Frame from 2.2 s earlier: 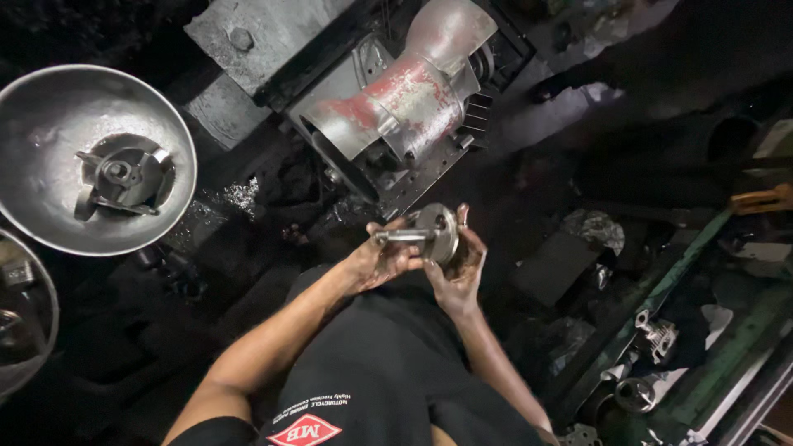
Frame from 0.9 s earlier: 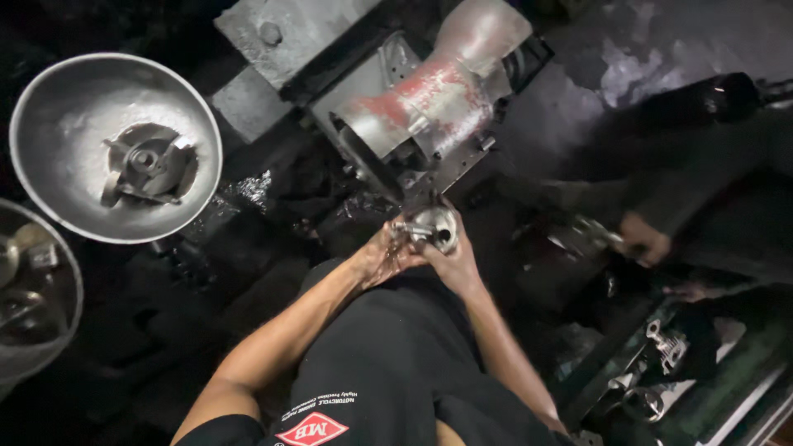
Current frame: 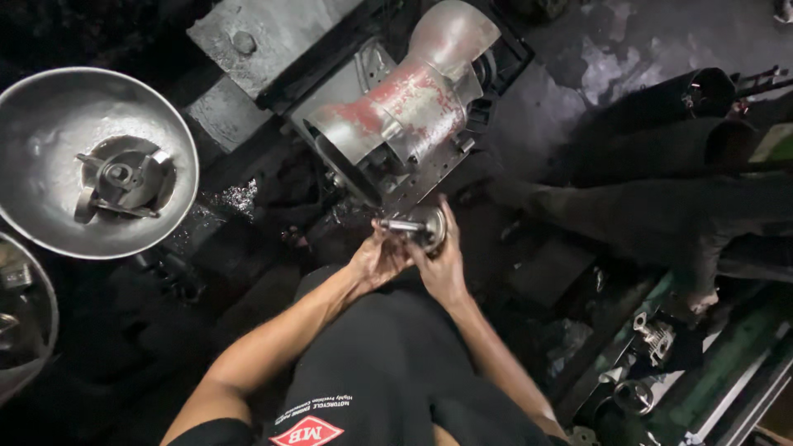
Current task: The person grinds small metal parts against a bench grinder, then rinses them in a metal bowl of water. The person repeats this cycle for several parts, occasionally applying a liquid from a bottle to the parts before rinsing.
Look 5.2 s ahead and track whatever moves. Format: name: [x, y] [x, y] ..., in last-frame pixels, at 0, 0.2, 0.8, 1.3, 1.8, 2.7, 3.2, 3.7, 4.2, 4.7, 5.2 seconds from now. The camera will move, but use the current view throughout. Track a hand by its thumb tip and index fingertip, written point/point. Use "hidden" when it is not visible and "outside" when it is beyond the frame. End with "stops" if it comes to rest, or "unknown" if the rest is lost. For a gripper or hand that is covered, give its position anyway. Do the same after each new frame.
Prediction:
steel crankshaft half with long shaft: [424, 229] [414, 235] [392, 214] [391, 233] [396, 229] [83, 395] outside outside outside outside outside
black-handled cleaning brush: [17, 280] [17, 280] [17, 280] [17, 280] [17, 280] [26, 289] outside outside outside outside [51, 312]
left hand: [378, 220]/[410, 214] [367, 240]/[406, 218] [349, 198]/[400, 205] [409, 247]/[414, 238] [389, 225]/[404, 230] [1, 438]/[33, 385] outside outside outside outside outside
right hand: [410, 244]/[444, 205] [410, 256]/[444, 206] [394, 226]/[399, 192] [387, 250]/[387, 224] [385, 236]/[389, 234] [5, 308]/outside outside outside outside outside [51, 339]/outside

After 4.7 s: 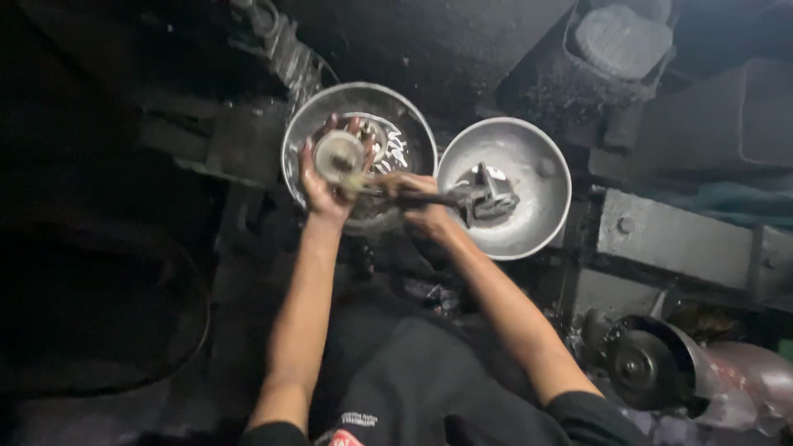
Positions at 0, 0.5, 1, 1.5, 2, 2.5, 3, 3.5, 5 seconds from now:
steel crankshaft half with long shaft: [338, 156] [366, 160] [463, 200] [471, 210] stops
steel crankshaft half with round disc and pin hole: [335, 184] [335, 184] [335, 184] [343, 186] [325, 174] [373, 180] [507, 298] [581, 411] [586, 397]
black-handled cleaning brush: [403, 195] [377, 215] [354, 204] stops
left hand: [304, 144]/[333, 119] [367, 154]/[370, 136] [463, 222]/[464, 191] [344, 176]/[331, 163] [319, 153]/[332, 165] [370, 180]/[369, 193] [476, 301]/[490, 292] [579, 406]/[575, 396] [582, 400]/[585, 401]
right hand: [394, 209]/[388, 195] [391, 244]/[380, 210] [522, 299]/[508, 288] [511, 285]/[502, 281] [503, 292]/[492, 287] [488, 305]/[478, 292] [537, 308]/[515, 285] [583, 419]/[575, 401] [587, 406]/[578, 391]

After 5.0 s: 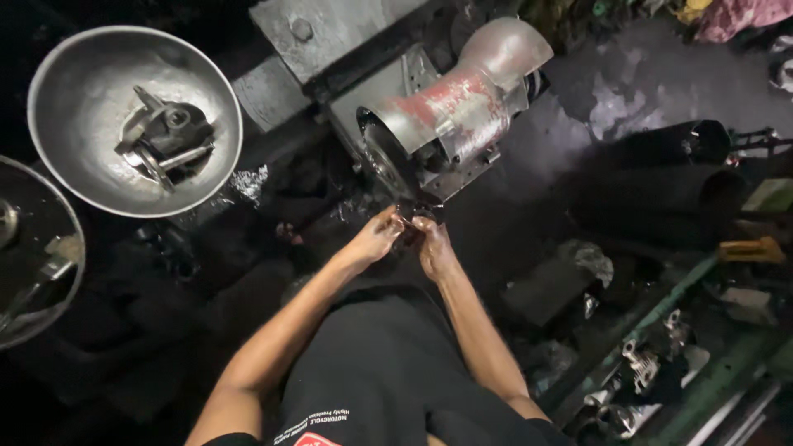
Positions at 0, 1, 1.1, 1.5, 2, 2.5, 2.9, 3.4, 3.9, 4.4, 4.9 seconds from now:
steel crankshaft half with round disc and pin hole: [416, 214] [405, 201] [407, 204] [388, 201] [409, 205] [400, 222] [407, 209] [447, 216] [419, 213] [426, 223] [411, 212]
left hand: [407, 223]/[414, 220] [391, 209]/[398, 206] [397, 207]/[402, 207] [376, 213]/[383, 206] [398, 209]/[402, 211] [384, 232]/[394, 217] [393, 205]/[399, 211] [423, 223]/[432, 221] [393, 215]/[406, 213] [402, 234]/[415, 225] [388, 215]/[395, 206]
right hand: [417, 224]/[410, 214] [402, 209]/[390, 208] [409, 210]/[397, 206] [390, 213]/[375, 208] [408, 212]/[390, 209] [393, 235]/[384, 223] [402, 208]/[390, 209] [433, 233]/[430, 218] [403, 223]/[404, 210] [408, 243]/[410, 226] [411, 220]/[406, 223]

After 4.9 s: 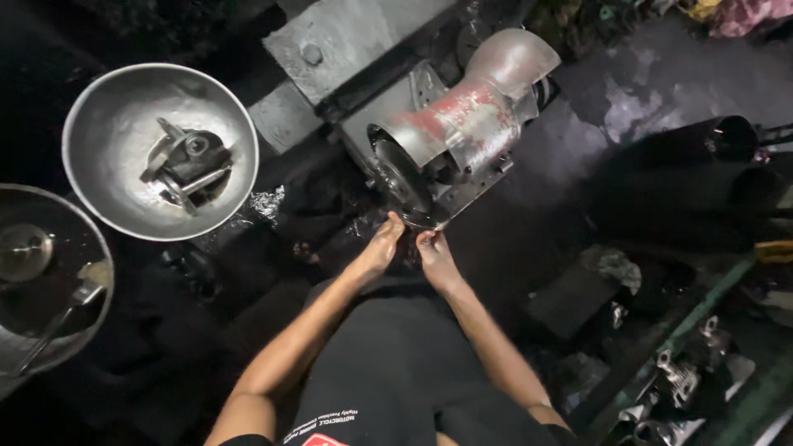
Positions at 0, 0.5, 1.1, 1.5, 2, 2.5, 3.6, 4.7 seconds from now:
steel crankshaft half with round disc and pin hole: [421, 223] [436, 225] [428, 224] [423, 217] [405, 218] [413, 217] [435, 215] [426, 224]
left hand: [399, 227]/[405, 218] [414, 229]/[422, 236] [408, 228]/[410, 226] [407, 225]/[408, 227] [397, 225]/[398, 223] [403, 225]/[402, 231] [411, 218]/[417, 215] [408, 223]/[404, 231]
right hand: [422, 231]/[417, 235] [435, 239]/[432, 238] [433, 220]/[414, 231] [431, 219]/[415, 225] [423, 220]/[402, 233] [433, 216]/[407, 235] [428, 232]/[437, 194] [458, 213]/[420, 211]

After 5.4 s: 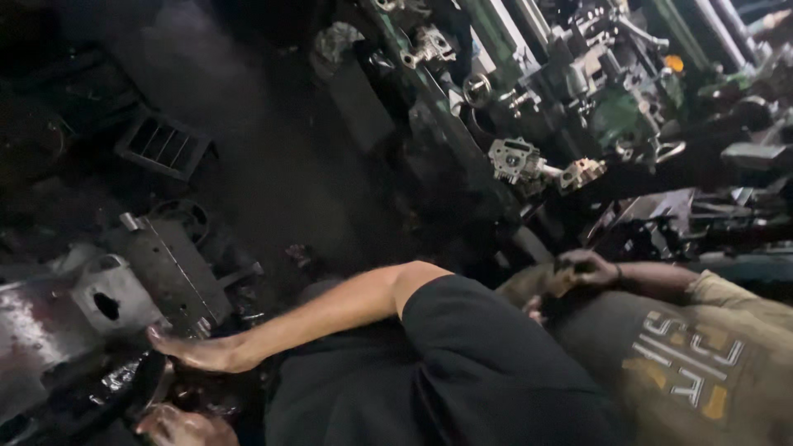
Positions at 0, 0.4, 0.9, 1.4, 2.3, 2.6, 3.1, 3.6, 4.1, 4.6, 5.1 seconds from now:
steel crankshaft half with round disc and pin hole: [155, 382] [218, 331] [368, 239] [362, 242] [342, 238] [358, 233] [337, 239] [336, 238] [366, 281] [344, 236] [375, 256]
left hand: [171, 403]/[161, 402] [222, 346]/[226, 347] [348, 251]/[351, 254] [343, 246]/[345, 251] [324, 254]/[330, 254] [335, 243]/[344, 240] [321, 252]/[328, 246] [320, 252]/[325, 247] [341, 310]/[347, 261] [319, 243]/[336, 238] [352, 271]/[357, 261]
right hand: [169, 351]/[151, 334] [232, 289]/[227, 273] [398, 223]/[357, 233] [393, 232]/[357, 234] [344, 248]/[337, 244] [356, 247]/[352, 232] [340, 259]/[332, 244] [345, 255]/[334, 245] [393, 298]/[355, 268] [353, 245]/[340, 240] [371, 282]/[364, 251]

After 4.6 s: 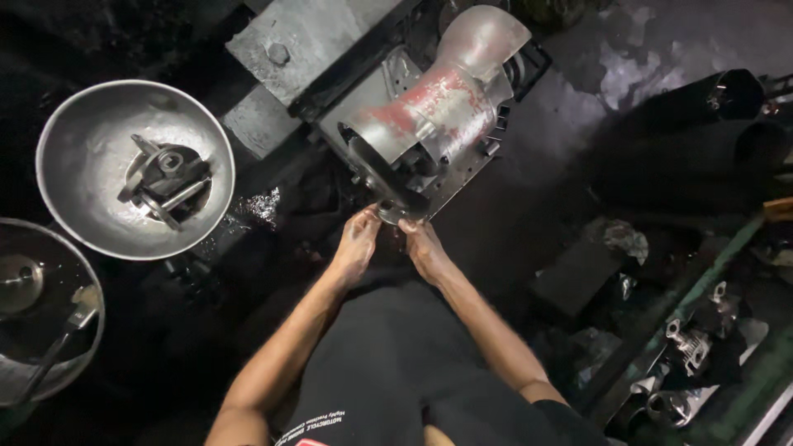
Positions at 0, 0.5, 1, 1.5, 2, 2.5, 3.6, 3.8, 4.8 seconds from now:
steel crankshaft half with round disc and pin hole: [399, 213] [427, 240] [399, 210] [417, 245] [414, 212] [420, 224] [266, 268] [345, 240] [407, 217]
left hand: [375, 213]/[389, 213] [402, 248]/[407, 240] [386, 221]/[392, 220] [390, 246]/[393, 239] [396, 221]/[403, 221] [390, 228]/[394, 218] [270, 288]/[269, 283] [332, 252]/[334, 246] [388, 224]/[397, 217]
right hand: [406, 224]/[393, 216] [418, 264]/[417, 233] [388, 236]/[407, 191] [405, 264]/[417, 236] [408, 226]/[416, 190] [396, 242]/[411, 209] [666, 196]/[672, 191] [610, 248]/[608, 244] [393, 233]/[406, 201]

